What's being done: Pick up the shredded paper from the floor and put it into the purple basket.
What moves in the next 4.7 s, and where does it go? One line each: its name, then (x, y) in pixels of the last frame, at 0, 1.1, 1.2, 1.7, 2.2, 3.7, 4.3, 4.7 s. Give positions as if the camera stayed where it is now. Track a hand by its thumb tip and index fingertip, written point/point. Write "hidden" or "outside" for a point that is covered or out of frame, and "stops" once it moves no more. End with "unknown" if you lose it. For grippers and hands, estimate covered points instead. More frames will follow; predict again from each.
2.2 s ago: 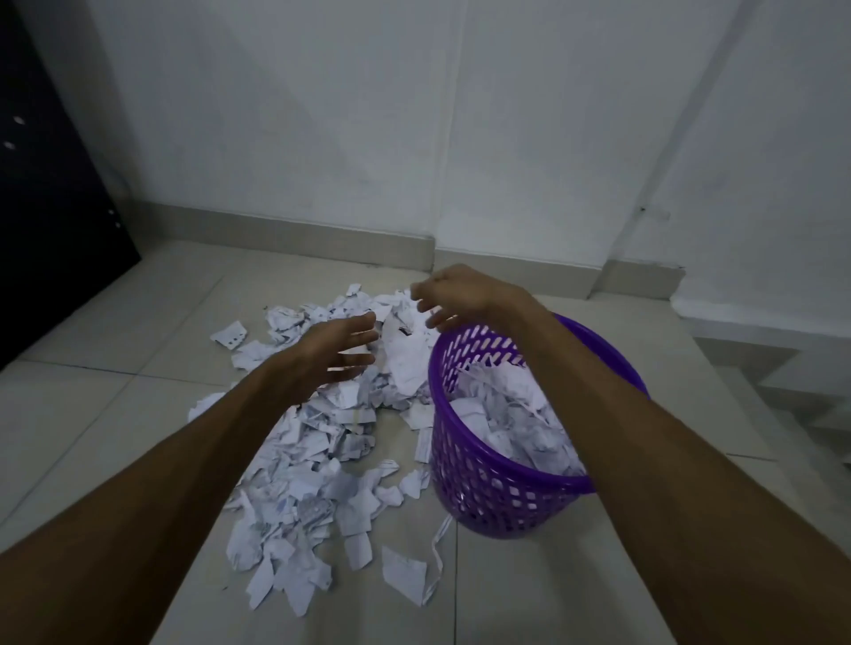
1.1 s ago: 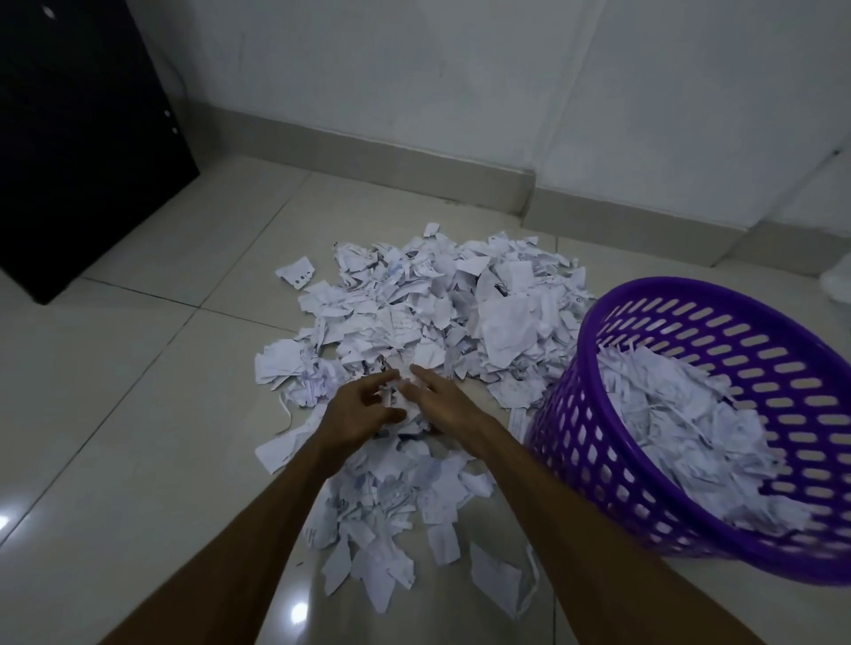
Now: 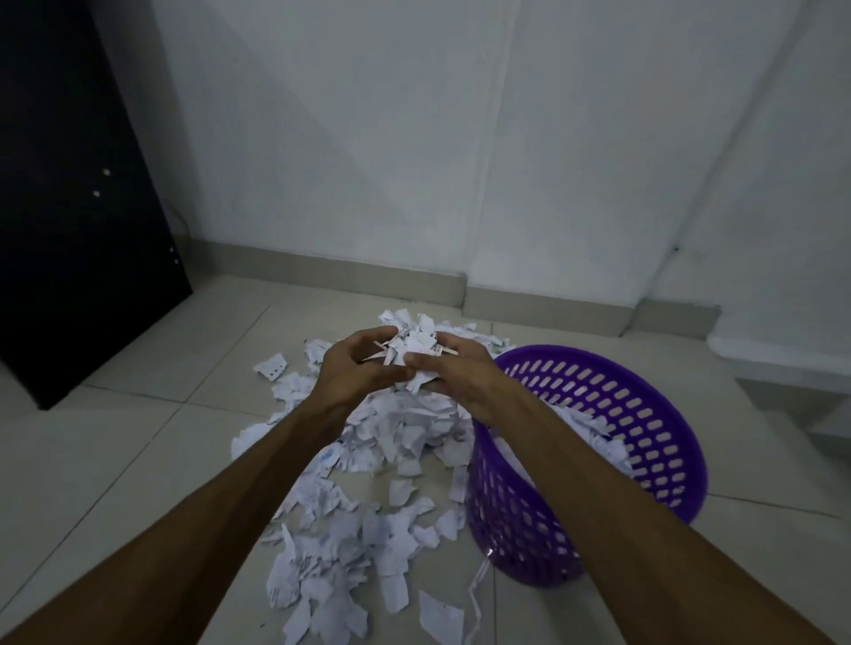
handful of shredded white paper: (410, 354) (549, 429) (555, 445) hidden hidden hidden hidden hidden
left hand: (411, 374)/(399, 332) (521, 391)/(522, 382) (512, 381)/(512, 375) (493, 381)/(496, 376) (461, 381)/(464, 374) (348, 520)/(332, 489) (318, 504)/(312, 485) (313, 497)/(314, 485)
right hand: (406, 364)/(413, 343) (574, 399)/(572, 400) (560, 385)/(563, 384) (497, 419)/(498, 443) (501, 369)/(503, 375) (353, 542)/(384, 490) (358, 511)/(376, 478) (348, 516)/(367, 481)

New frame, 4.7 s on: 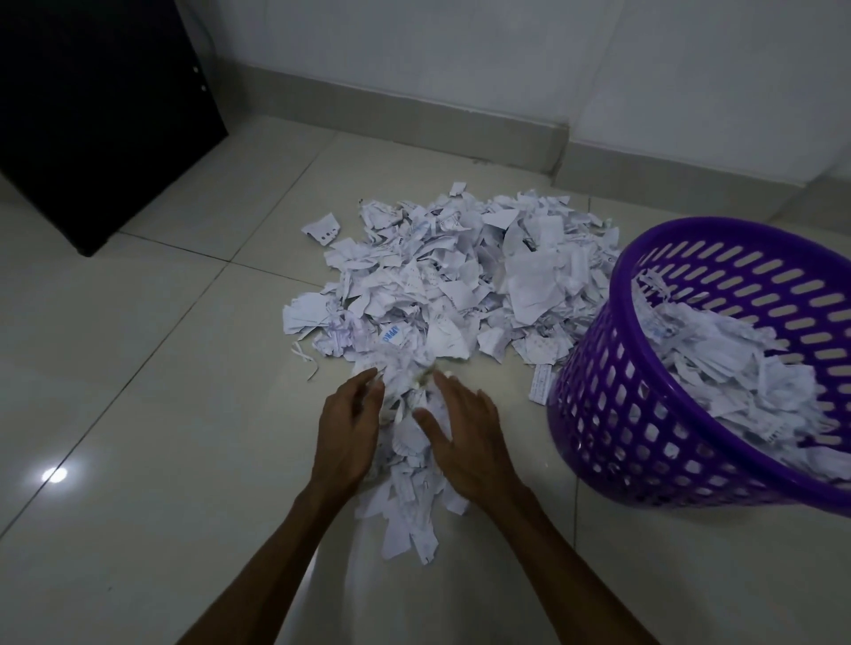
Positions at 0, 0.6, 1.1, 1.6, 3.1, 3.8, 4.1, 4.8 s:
bunch of torn white paper scraps: (407, 455) (398, 460) (399, 447) (422, 417) (738, 300) (671, 357) hidden hidden
left hand: (378, 381)/(377, 367) (382, 431)/(369, 388) (376, 426)/(377, 401) (410, 384)/(407, 361) (694, 228)/(691, 176) (573, 275)/(577, 239) (461, 283)/(463, 255) (314, 350)/(311, 329)
right hand: (420, 407)/(436, 369) (355, 512)/(409, 394) (387, 448)/(400, 415) (418, 399)/(417, 392) (717, 275)/(723, 256) (682, 303)/(667, 325) (721, 173)/(700, 171) (469, 340)/(471, 334)

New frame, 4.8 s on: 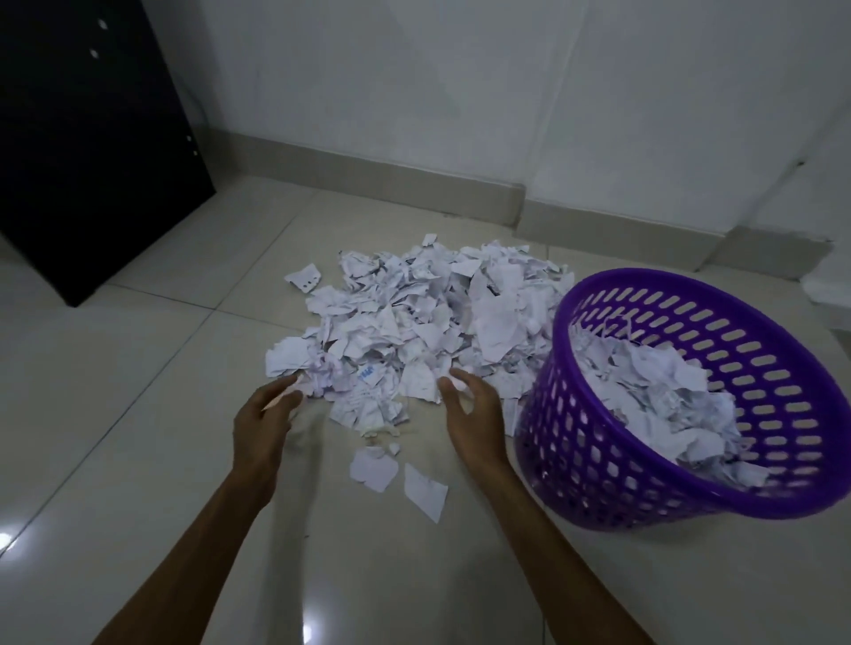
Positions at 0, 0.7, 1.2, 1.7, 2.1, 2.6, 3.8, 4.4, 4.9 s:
large bunch of torn white paper: (379, 379) (385, 374) (397, 405) (411, 414) (395, 406) (389, 410) (541, 174) (651, 323) (643, 371)
left hand: (297, 391)/(295, 371) (391, 341)/(385, 319) (383, 394)/(388, 390) (381, 384)/(376, 382) (391, 416)/(376, 377) (389, 419)/(379, 420) (565, 157)/(544, 160) (674, 317)/(633, 283) (625, 321)/(629, 292)
right hand: (443, 378)/(445, 372) (416, 361)/(415, 348) (430, 402)/(418, 391) (455, 404)/(463, 389) (382, 418)/(424, 374) (388, 436)/(402, 389) (555, 192)/(561, 158) (685, 332)/(671, 300) (673, 314)/(652, 314)

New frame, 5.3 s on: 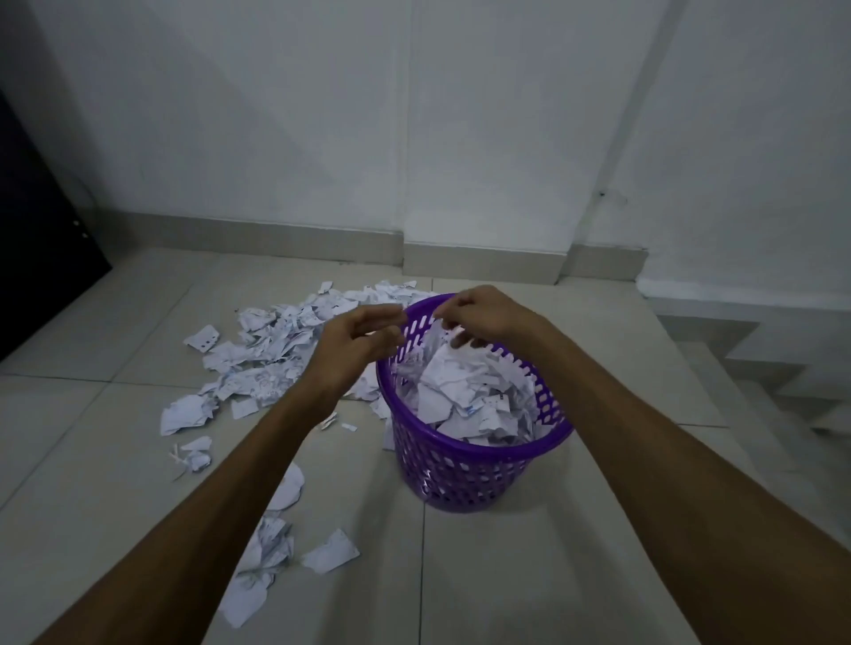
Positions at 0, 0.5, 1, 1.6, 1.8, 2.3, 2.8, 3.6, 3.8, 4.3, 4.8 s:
small bunch of torn white paper: (266, 548) (266, 548) (253, 528) (240, 468) (243, 458) (244, 462) (243, 467) (243, 470) (240, 469) (241, 465) (249, 466)
left hand: (394, 329)/(400, 308) (258, 413)/(261, 398) (231, 488)/(227, 469) (173, 452)/(170, 440) (180, 423)/(161, 408) (212, 443)/(217, 428) (192, 465)/(213, 447) (199, 469)/(222, 450) (190, 478)/(217, 453) (201, 475)/(218, 447) (208, 470)/(207, 443)
right hand: (441, 310)/(438, 319) (284, 411)/(275, 411) (217, 611)/(282, 495) (198, 509)/(258, 424) (201, 503)/(262, 420) (195, 522)/(244, 430) (199, 517)/(255, 422) (197, 515)/(236, 433) (194, 511)/(238, 434) (213, 483)/(233, 451) (247, 462)/(248, 452)

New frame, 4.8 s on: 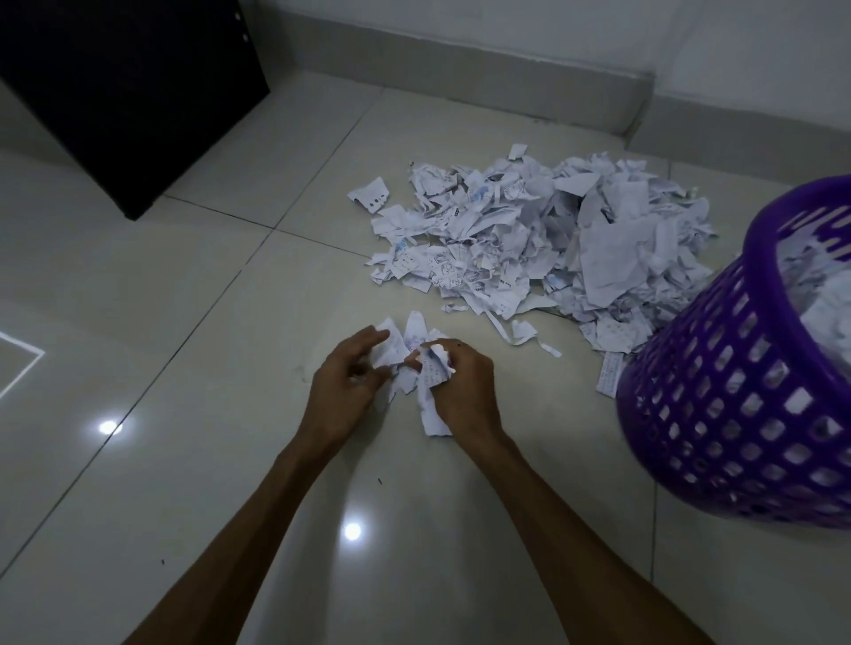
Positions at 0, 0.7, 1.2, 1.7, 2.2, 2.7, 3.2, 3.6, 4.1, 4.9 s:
small bunch of torn white paper: (420, 366) (484, 315) outside outside outside stops
left hand: (386, 365)/(385, 331) (460, 288)/(464, 253) (831, 51)/(821, 16) outside (838, 256)/(835, 199) (793, 260)/(796, 228) (684, 296)/(659, 277) (556, 375)/(549, 364) (629, 529)/(617, 500) (569, 495)/(574, 500)
right hand: (426, 365)/(426, 353) (485, 230)/(500, 266) outside/(808, 61) outside outside outside outside (620, 385)/(599, 354) (677, 595)/(665, 548) (608, 555)/(615, 552)

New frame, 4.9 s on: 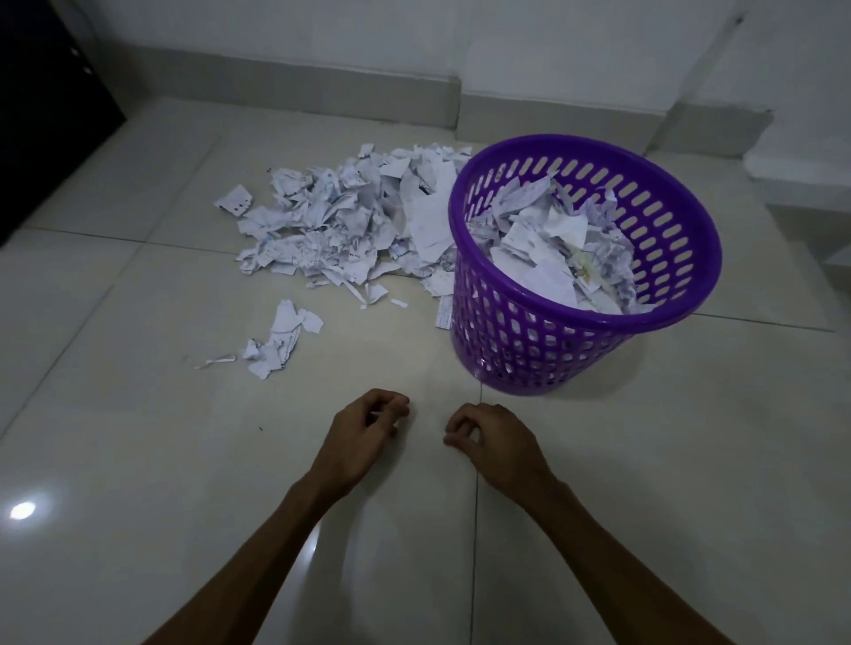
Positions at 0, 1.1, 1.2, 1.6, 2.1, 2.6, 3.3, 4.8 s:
handful of white paper shreds: hidden (312, 271) (313, 270) (323, 307) (318, 306) (310, 314) (325, 136) (544, 213)
left hand: (401, 396)/(409, 402) (297, 344)/(269, 313) (292, 344)/(269, 312) (288, 350)/(273, 317) (300, 317)/(275, 294) (309, 331)/(303, 311) (320, 172)/(297, 135) (542, 156)/(543, 190)
right hand: (445, 440)/(450, 436) (319, 293)/(334, 269) (319, 299)/(334, 278) (325, 350)/(333, 337) (298, 317)/(334, 254) (300, 316)/(302, 304) (316, 155)/(324, 149) (565, 156)/(543, 207)

